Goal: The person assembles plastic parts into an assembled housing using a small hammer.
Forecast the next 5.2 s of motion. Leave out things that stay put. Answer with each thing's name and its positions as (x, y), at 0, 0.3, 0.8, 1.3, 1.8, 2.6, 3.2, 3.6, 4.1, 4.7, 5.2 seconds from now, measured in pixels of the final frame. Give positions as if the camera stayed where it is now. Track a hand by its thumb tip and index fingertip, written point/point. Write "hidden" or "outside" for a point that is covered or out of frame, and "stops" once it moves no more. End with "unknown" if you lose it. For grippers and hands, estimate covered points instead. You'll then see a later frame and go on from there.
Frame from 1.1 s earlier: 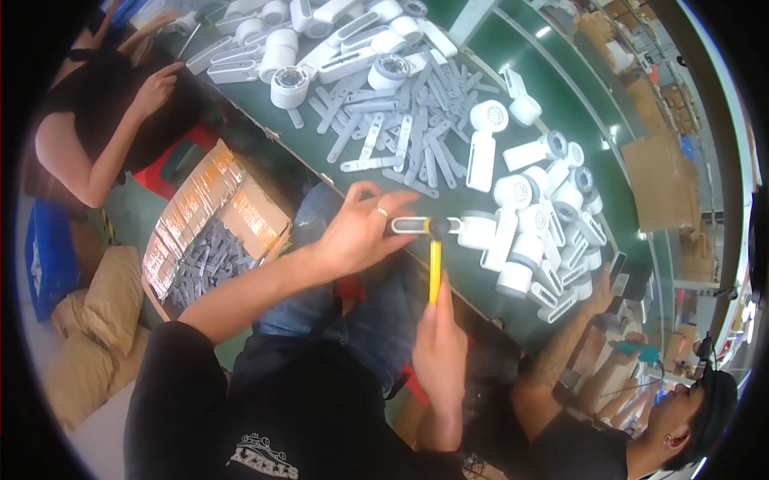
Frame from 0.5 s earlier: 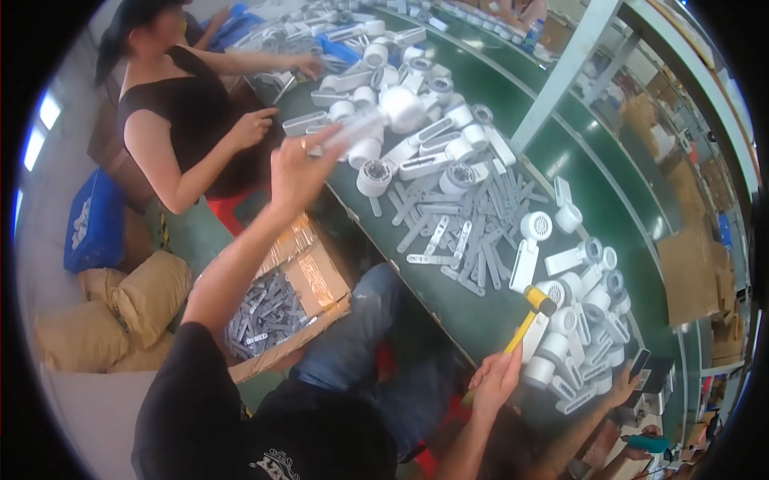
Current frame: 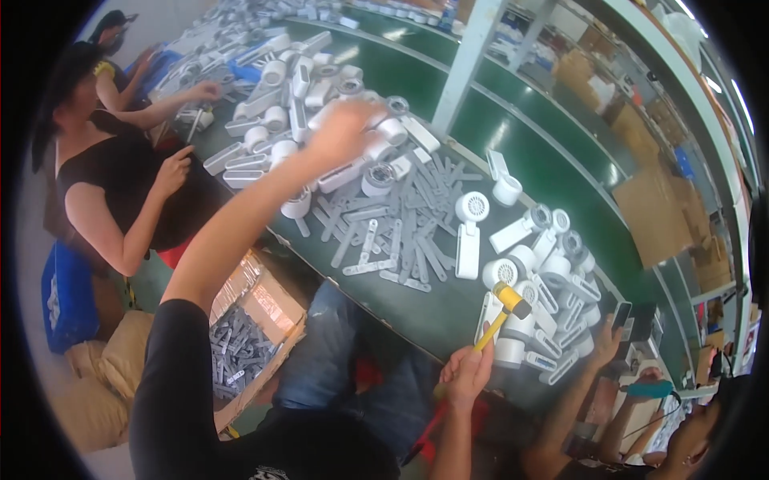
small yellow mallet: (494, 328) (489, 323) (455, 338) (478, 311) (479, 317) (490, 316) (490, 311) (490, 316) (488, 373) (476, 368) (474, 360)
white plastic fan housing: (469, 233) (461, 232) (402, 333) (416, 307) (417, 310) (429, 319) (431, 321) (438, 324) (435, 322) (429, 329) (439, 311)
gray plastic cover strip: hidden hidden hidden hidden (459, 221) (436, 323) (439, 327) (449, 332) (449, 331) (444, 343) (419, 316)
left hand: (378, 137)/(382, 115) (474, 221)/(476, 190) (404, 307)/(376, 294) (433, 252)/(431, 244) (451, 232)/(458, 227) (417, 326)/(430, 302) (418, 327)/(426, 314) (420, 327)/(439, 325) (425, 329)/(439, 324) (427, 338)/(439, 332) (403, 329)/(419, 312)
right hand: (475, 347)/(481, 322) (459, 341)/(479, 318) (432, 356)/(443, 337) (445, 340)/(453, 336) (450, 341)/(465, 326) (454, 337)/(455, 328) (458, 325)/(450, 323) (464, 339)/(463, 328) (462, 404)/(477, 379) (467, 404)/(478, 378) (463, 399)/(477, 371)

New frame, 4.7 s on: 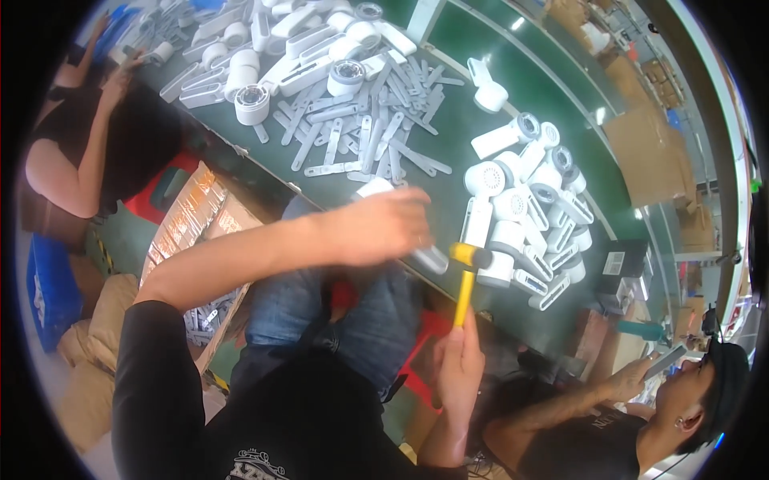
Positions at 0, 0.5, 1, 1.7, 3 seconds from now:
small yellow mallet: (465, 289) (464, 278) (447, 249) (500, 238) (462, 229)
white plastic fan housing: (412, 240) (423, 218) (425, 215) (394, 185) hidden
gray plastic cover strip: (429, 257) (399, 223) (409, 218) (368, 193) hidden
left hand: (409, 251)/(423, 243) (381, 240)/(400, 219) (385, 237)/(400, 216) (343, 207)/(347, 182) (480, 110)/(508, 83)
right hand: (456, 331)/(467, 301) (452, 325)/(466, 291) (436, 304)/(455, 271) (469, 277)/(483, 244) (442, 259)/(457, 232)

